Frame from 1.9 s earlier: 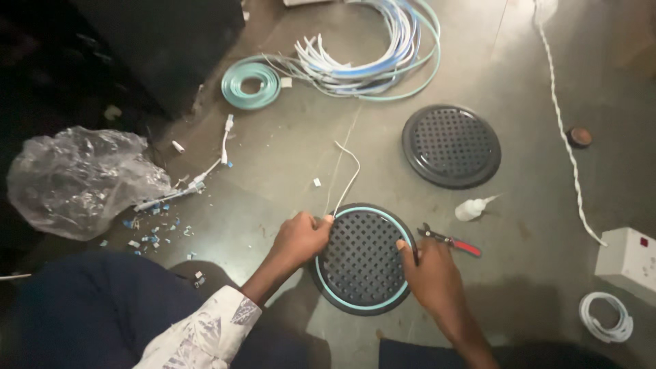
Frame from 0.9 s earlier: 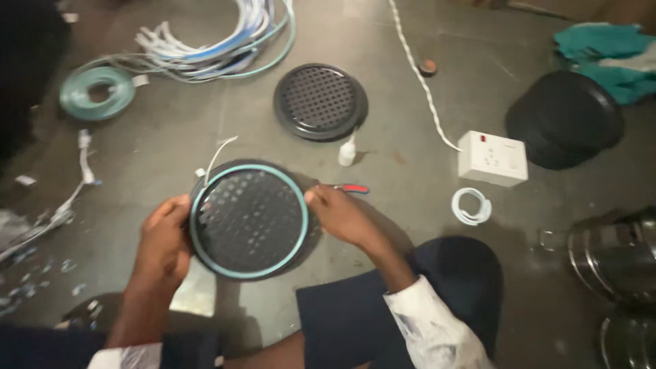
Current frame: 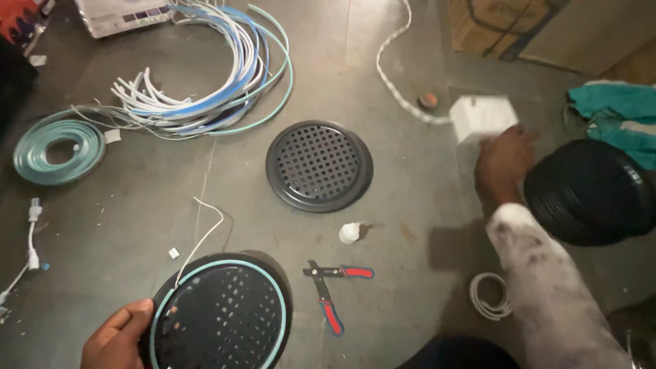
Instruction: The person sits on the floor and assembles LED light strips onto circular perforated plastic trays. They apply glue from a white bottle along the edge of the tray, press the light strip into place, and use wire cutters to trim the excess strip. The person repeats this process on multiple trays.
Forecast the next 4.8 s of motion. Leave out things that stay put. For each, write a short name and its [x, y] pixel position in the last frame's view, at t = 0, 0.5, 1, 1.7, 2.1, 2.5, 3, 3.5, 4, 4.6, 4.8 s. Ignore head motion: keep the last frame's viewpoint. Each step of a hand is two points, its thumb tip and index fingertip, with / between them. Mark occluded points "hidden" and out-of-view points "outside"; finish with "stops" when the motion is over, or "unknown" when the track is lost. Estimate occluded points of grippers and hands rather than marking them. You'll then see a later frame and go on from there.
black perforated tray with teal LED strip: [219, 316] [220, 316] [273, 268] [535, 123] [460, 176] [443, 181] [424, 193] stops
white power socket box: [483, 119] [451, 71] stops
round black perforated tray: [318, 165] [318, 165] [318, 165] [318, 165] [318, 165] [318, 165] [313, 146] [183, 298] [185, 338] [192, 305] [188, 311]
left hand: [147, 310]/[156, 309] [137, 305]/[154, 300] [197, 253]/[212, 254] [206, 264]/[230, 250] [189, 273]/[214, 260] [239, 254]/[241, 251] [304, 152]/[259, 160] [167, 265]/[155, 257] [190, 216]/[179, 211] [165, 76]/[167, 71] [173, 101]/[168, 82]
right hand: [485, 138]/[517, 132] [419, 148]/[423, 145] [353, 266]/[347, 259] [549, 180]/[575, 164] [488, 190]/[489, 187] [466, 179]/[462, 182] [439, 180]/[433, 182] [453, 178]/[456, 168] [231, 305]/[232, 284] [228, 294]/[229, 278] [225, 289]/[225, 277]

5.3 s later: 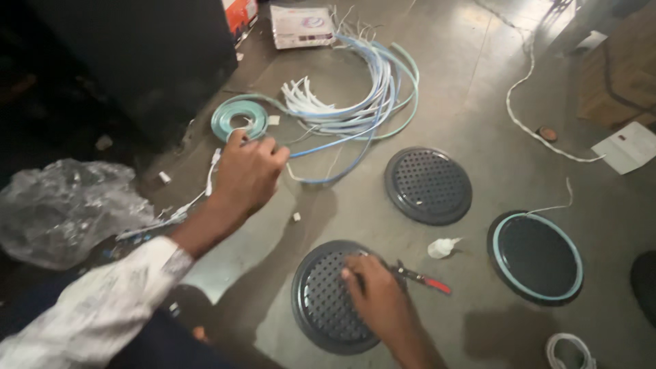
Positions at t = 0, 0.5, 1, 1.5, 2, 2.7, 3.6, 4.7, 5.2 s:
round black perforated tray: [345, 296] [338, 308] [338, 308] [338, 308] [338, 308] [340, 307] [330, 319] [313, 320] [313, 324]
blue LED strip with white lead: [351, 137] [375, 253] [363, 311] outside [316, 351] [336, 361] outside outside outside
red-handled wire cutters: [418, 280] [418, 280] [418, 280] [418, 280] [418, 280] [418, 280] [422, 334] [392, 341] [392, 341]
left hand: [278, 170]/[282, 168] [292, 285]/[309, 274] [289, 246]/[295, 239] [284, 252]/[289, 255] [293, 280]/[297, 268] [298, 301]/[289, 278] [305, 285]/[310, 268] [302, 263]/[319, 254] [321, 264]/[325, 259]
right hand: [347, 273]/[351, 260] [371, 280]/[366, 259] [367, 300]/[357, 299] outside/[350, 350] [318, 346]/[323, 328] [389, 294]/[396, 289] [379, 321]/[390, 318] [430, 309]/[448, 321] [436, 260]/[442, 254]

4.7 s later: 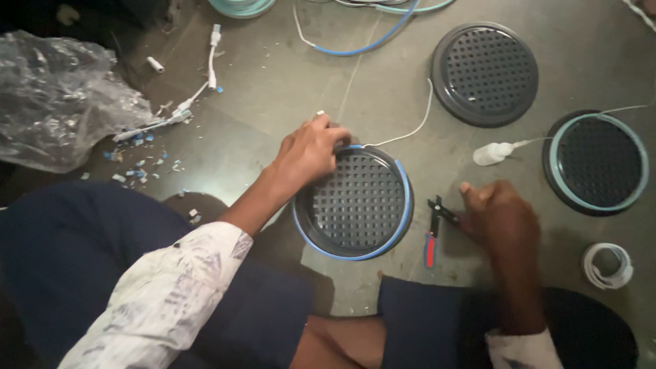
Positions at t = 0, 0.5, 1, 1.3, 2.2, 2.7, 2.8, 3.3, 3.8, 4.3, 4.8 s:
white glue bottle: [493, 153] [494, 144] [455, 141] [447, 148] [440, 166] [434, 166] [434, 166] [429, 166] [428, 167] [468, 156] [467, 153]
left hand: [330, 150]/[349, 140] [351, 151]/[356, 145] [338, 153]/[354, 146] [338, 156]/[355, 149] stops
right hand: [467, 197]/[484, 209] [488, 143]/[494, 137] [449, 149]/[460, 130] [440, 155]/[452, 136] [433, 174]/[441, 155] [432, 169]/[436, 155] [430, 171]/[436, 155] [426, 173]/[431, 156] [426, 173]/[431, 160] [460, 162]/[469, 146] [460, 157]/[474, 147]

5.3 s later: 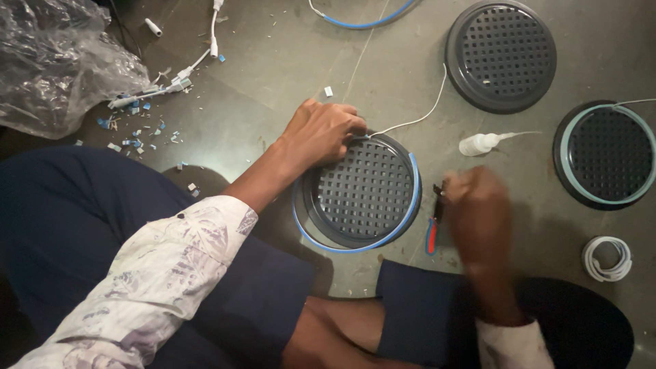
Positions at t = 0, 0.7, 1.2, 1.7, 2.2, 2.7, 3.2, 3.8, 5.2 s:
round black perforated tray: [361, 191] [362, 190] [366, 190] [365, 188] [365, 189] [363, 190] [364, 189] [357, 173] [357, 177]
blue LED strip with white lead: [333, 250] [340, 247] [350, 239] [350, 239] [351, 240] [347, 239] [348, 240] [333, 219] [332, 220]
white glue bottle: [479, 144] [479, 144] [479, 144] [479, 144] [479, 144] [479, 144] [479, 144] [479, 144] [438, 136]
left hand: [348, 138]/[359, 134] [353, 141]/[360, 132] [352, 140]/[362, 134] [351, 140]/[358, 134] [348, 140]/[360, 134] [349, 139]/[361, 133] [344, 136]/[348, 122] [332, 120]/[323, 118] [329, 130]/[349, 122]
right hand: [448, 177]/[466, 184] [424, 190]/[431, 185] [432, 171]/[435, 163] [423, 177]/[432, 164] [429, 180]/[438, 161] [422, 172]/[425, 158] [417, 180]/[425, 169] [415, 182]/[422, 190] [429, 146]/[443, 126]

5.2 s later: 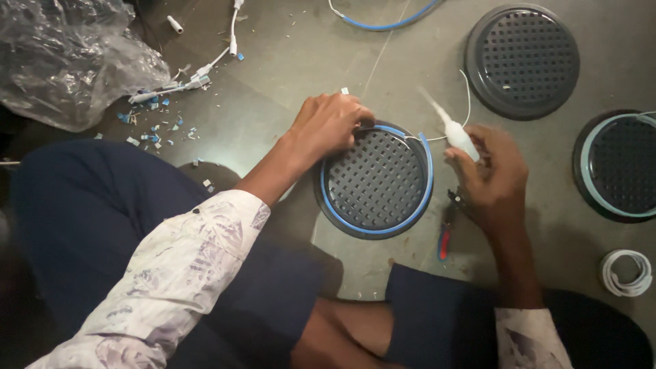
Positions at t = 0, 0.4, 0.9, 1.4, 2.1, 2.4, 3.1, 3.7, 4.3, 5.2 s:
white glue bottle: [460, 140] [448, 146] [441, 147] [456, 149] [474, 147] [473, 148] [470, 170] [466, 149] [443, 139] [470, 144]
left hand: [346, 132]/[366, 124] [349, 131]/[366, 123] [350, 130]/[368, 122] [350, 130]/[367, 124] [356, 132]/[368, 125] [350, 141]/[330, 112] [359, 120]/[356, 115] [349, 127]/[369, 120] stops
right hand: [450, 151]/[464, 130] [448, 157]/[455, 136] [445, 157]/[452, 135] [457, 159]/[466, 144] [459, 153]/[474, 144] [462, 152]/[475, 145] [458, 172]/[477, 170] [455, 154]/[472, 135] [446, 149]/[454, 130] [462, 151]/[469, 134]

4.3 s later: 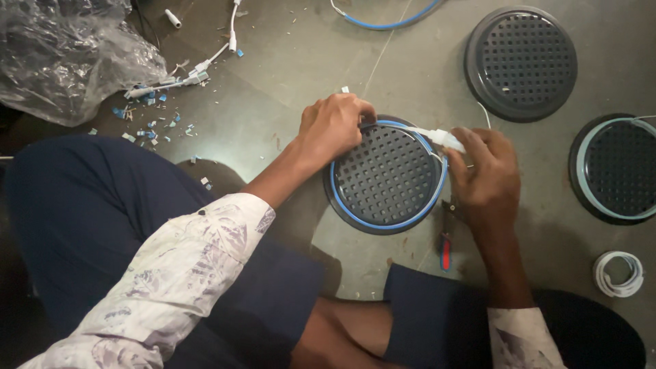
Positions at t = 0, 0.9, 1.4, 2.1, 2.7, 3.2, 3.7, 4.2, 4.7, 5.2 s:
blue LED strip with white lead: [347, 210] [346, 210] [346, 206] [334, 180] [333, 182] [334, 186] [333, 187] [332, 187] [333, 184] [330, 177]
white glue bottle: [447, 140] [474, 146] [466, 141] [455, 160] [470, 148] [449, 137] [443, 135] [464, 137] [469, 141] [443, 146]
left hand: [351, 124]/[371, 118] [352, 125]/[370, 121] [363, 133]/[375, 117] [353, 117]/[348, 112] [355, 121]/[376, 114] [354, 125]/[374, 115] [351, 126]/[371, 117] [351, 124]/[370, 116] [351, 127]/[373, 116] [341, 149]/[331, 133]
right hand: [449, 150]/[458, 131] [465, 153]/[472, 136] [458, 143]/[470, 137] [445, 162]/[460, 155] [461, 152]/[472, 137] [451, 150]/[461, 130] [446, 143]/[456, 128] [463, 148]/[474, 134] [460, 146]/[468, 133] [435, 147]/[447, 138]

